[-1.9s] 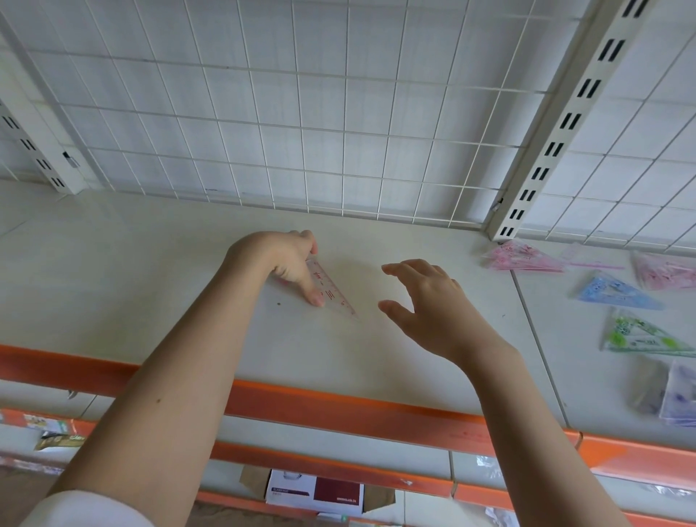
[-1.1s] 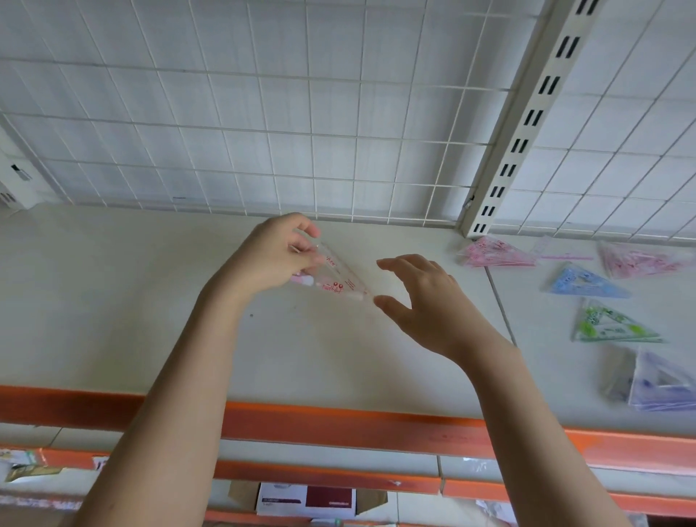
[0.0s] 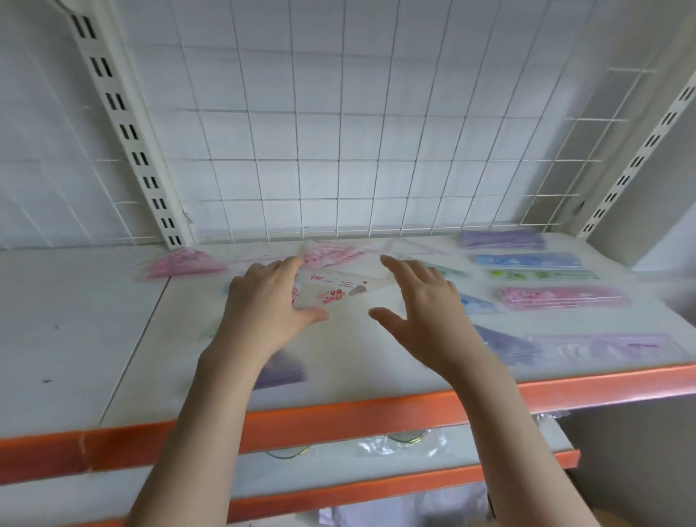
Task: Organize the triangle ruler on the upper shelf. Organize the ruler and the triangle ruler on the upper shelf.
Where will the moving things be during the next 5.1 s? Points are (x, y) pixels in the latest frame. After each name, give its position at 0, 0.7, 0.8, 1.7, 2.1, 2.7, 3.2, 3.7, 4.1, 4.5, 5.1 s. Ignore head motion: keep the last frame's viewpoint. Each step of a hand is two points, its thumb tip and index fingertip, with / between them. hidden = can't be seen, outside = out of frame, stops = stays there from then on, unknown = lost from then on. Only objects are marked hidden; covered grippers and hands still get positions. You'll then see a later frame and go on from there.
clear triangle ruler with pink cartoon print: (332, 287) (337, 247) (337, 251) stops
left hand: (332, 305)/(305, 254) (339, 257)/(318, 220) (338, 262)/(318, 225) (470, 238)/(461, 227) (482, 250)/(475, 222) (477, 253)/(466, 235) (473, 251)/(465, 240) (468, 249)/(465, 244) (471, 248)/(468, 244) (471, 248)/(482, 225) (468, 248)/(463, 236)
right hand: (369, 305)/(380, 251) (405, 273)/(409, 245) (406, 274)/(410, 247) (500, 251)/(495, 236) (530, 229)/(513, 213) (529, 247)/(511, 229) (538, 246)/(520, 231) (539, 246)/(524, 236) (539, 247)/(515, 233) (534, 247)/(513, 233) (541, 247)/(523, 231)

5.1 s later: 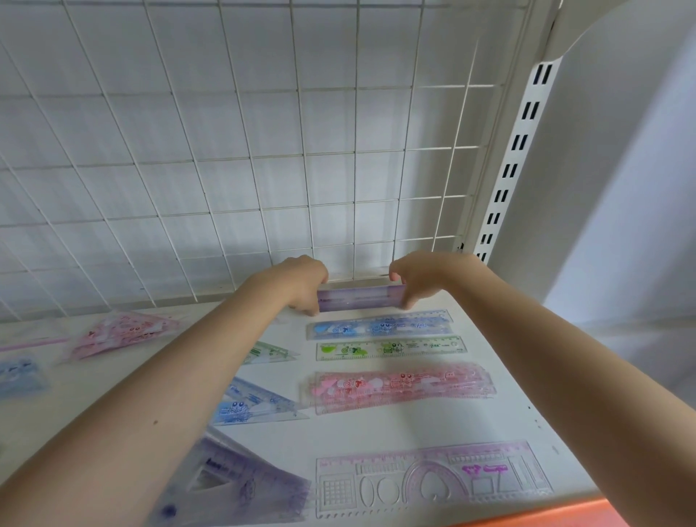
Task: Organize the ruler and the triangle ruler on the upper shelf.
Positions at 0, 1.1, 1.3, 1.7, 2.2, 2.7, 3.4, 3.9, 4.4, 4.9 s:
left hand: (313, 310)/(314, 294) (303, 302)/(308, 280) (297, 320)/(291, 306) (300, 312)/(297, 311) (301, 308)/(300, 308) (307, 307)/(302, 307) (306, 311)/(299, 307) (319, 313)/(312, 291) (315, 309)/(308, 297) (313, 308)/(305, 296)
right hand: (406, 304)/(394, 281) (425, 305)/(428, 288) (423, 308)/(429, 294) (418, 305)/(429, 293) (415, 300)/(424, 291) (416, 296)/(424, 289) (412, 302)/(421, 289) (411, 302)/(396, 270) (411, 301)/(406, 282) (410, 302)/(410, 283)

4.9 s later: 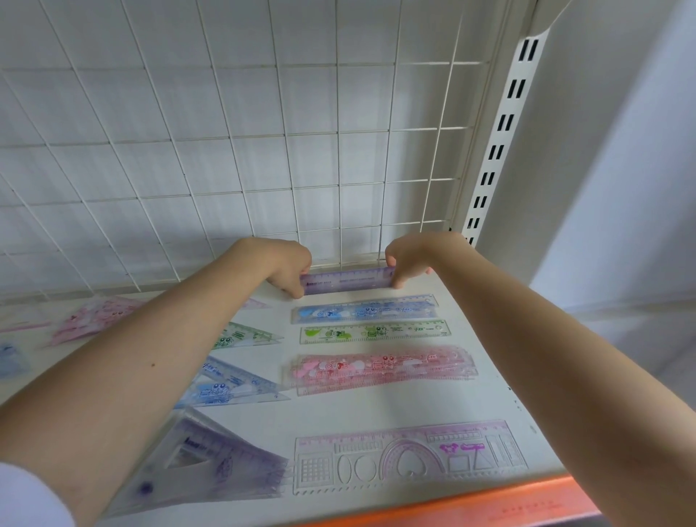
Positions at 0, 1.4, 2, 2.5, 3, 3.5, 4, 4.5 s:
left hand: (299, 292)/(292, 281) (301, 323)/(306, 304) (300, 325)/(301, 306) (279, 311)/(289, 289) (281, 306)/(293, 283) (282, 304)/(291, 296) (291, 311)/(291, 294) (287, 308)/(289, 295)
right hand: (396, 286)/(397, 268) (431, 314)/(428, 298) (428, 310)/(430, 299) (426, 306)/(436, 302) (440, 293)/(448, 299) stops

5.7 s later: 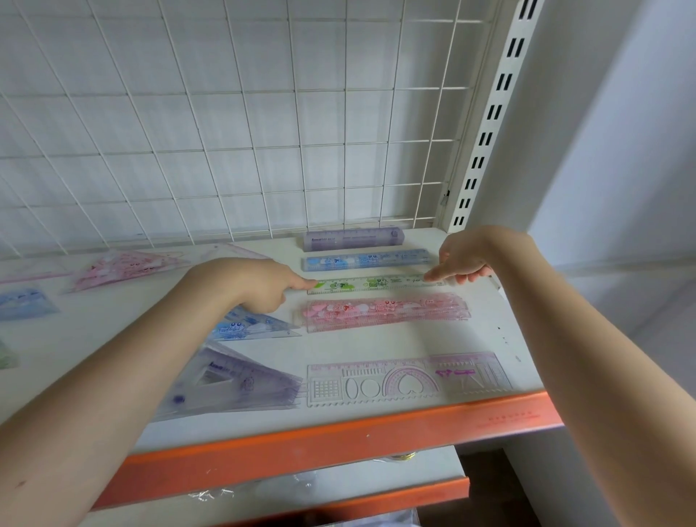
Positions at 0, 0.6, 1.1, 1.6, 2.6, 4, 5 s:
left hand: (279, 287)/(318, 276) (275, 288)/(316, 276) (324, 311)/(325, 275) (316, 328)/(322, 306) (313, 321)/(316, 316) (300, 311)/(313, 281) (266, 282)/(310, 263)
right hand: (421, 276)/(450, 284) (420, 277)/(453, 286) (434, 301)/(441, 276) (459, 320)/(450, 302) (456, 315)/(447, 298) (473, 313)/(476, 313) (450, 263)/(453, 273)

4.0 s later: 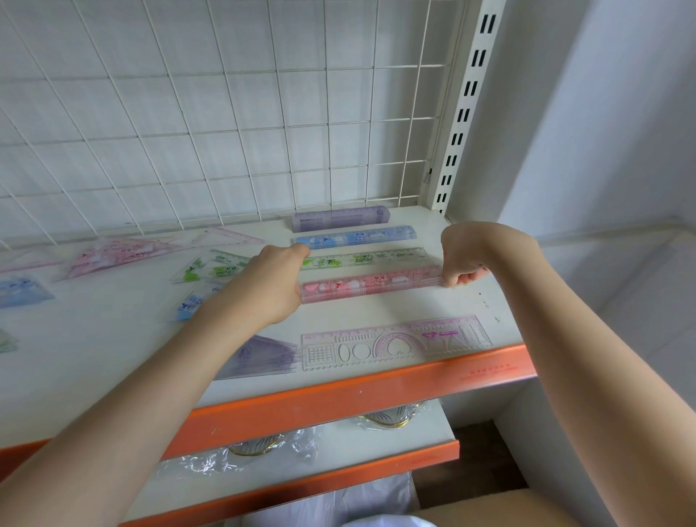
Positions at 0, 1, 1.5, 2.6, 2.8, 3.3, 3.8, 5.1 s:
stack of pink straight rulers: (372, 284) (373, 283) (373, 283) (373, 283) (373, 283) (372, 282) (356, 277) (356, 277)
left hand: (292, 286)/(303, 258) (258, 261)/(299, 242) (273, 270)/(313, 252) (312, 303)/(324, 258) (296, 299)/(315, 260) (288, 294)/(300, 262) (331, 407)/(359, 384) (256, 318)/(268, 325)
right hand: (456, 281)/(458, 280) (433, 236)/(437, 246) (436, 244)/(422, 249) (450, 288)/(460, 280) (454, 285)/(464, 278) (451, 287)/(462, 280) (455, 301)/(452, 306) (362, 293)/(345, 280)

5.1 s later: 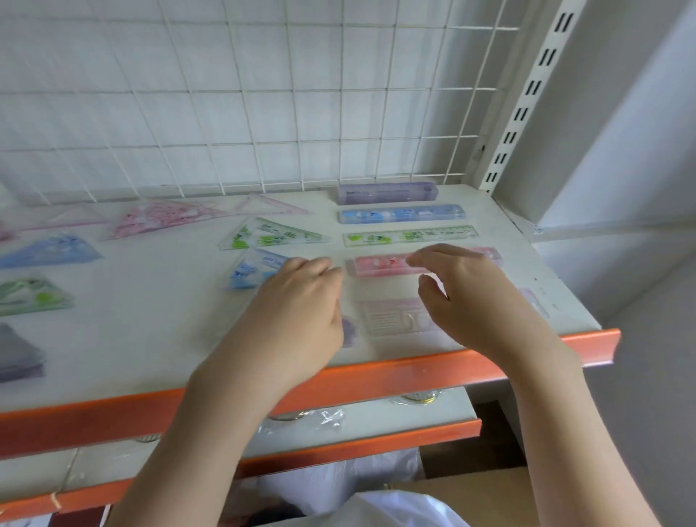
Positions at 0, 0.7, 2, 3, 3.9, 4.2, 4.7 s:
left hand: (332, 292)/(331, 299) (214, 221)/(220, 229) (221, 256)/(243, 240) (229, 238)/(238, 209) (230, 236)/(231, 209) (230, 229)/(242, 210) (218, 224)/(227, 209)
right hand: (429, 272)/(407, 258) (280, 214)/(291, 230) (272, 242)/(275, 225) (316, 233)/(329, 235) (323, 211)/(325, 212) (310, 198)/(284, 191) (306, 216)/(295, 213)

